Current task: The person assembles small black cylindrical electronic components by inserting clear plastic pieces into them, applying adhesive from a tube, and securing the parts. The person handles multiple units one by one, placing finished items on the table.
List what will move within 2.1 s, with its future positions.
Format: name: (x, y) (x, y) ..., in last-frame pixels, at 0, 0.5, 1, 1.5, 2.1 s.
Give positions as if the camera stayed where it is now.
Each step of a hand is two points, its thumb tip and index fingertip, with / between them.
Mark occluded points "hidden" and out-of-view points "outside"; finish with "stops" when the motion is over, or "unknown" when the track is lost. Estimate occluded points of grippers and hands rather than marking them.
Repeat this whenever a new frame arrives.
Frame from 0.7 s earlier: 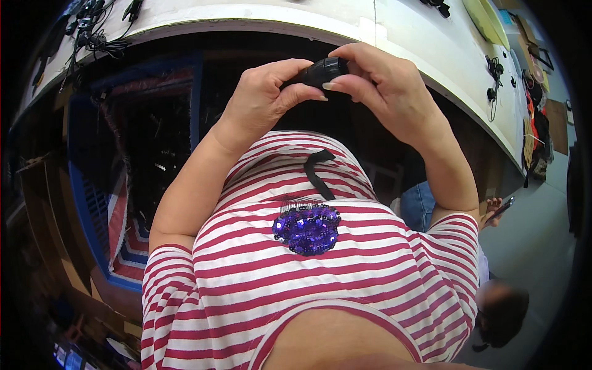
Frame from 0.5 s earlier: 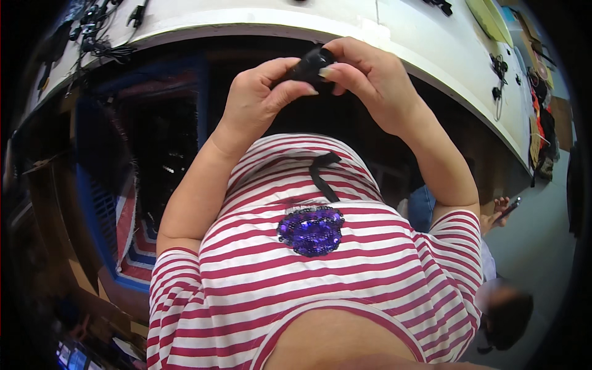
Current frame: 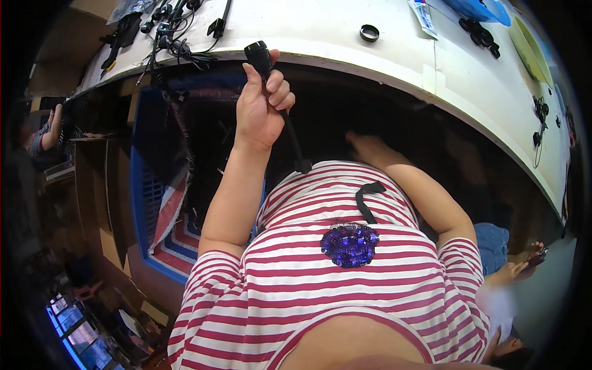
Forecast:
black cylindrical component with stem: (259, 59) (369, 111) (376, 132) (375, 130) (375, 126)
left hand: (243, 65)/(280, 56) (373, 137)/(375, 113) (390, 145)/(383, 130) (390, 144)/(379, 134) (390, 142)/(377, 135)
right hand: (356, 153)/(350, 140) (379, 116)/(376, 94) (375, 154)/(383, 122) (384, 144)/(381, 118) (379, 143)/(386, 116)

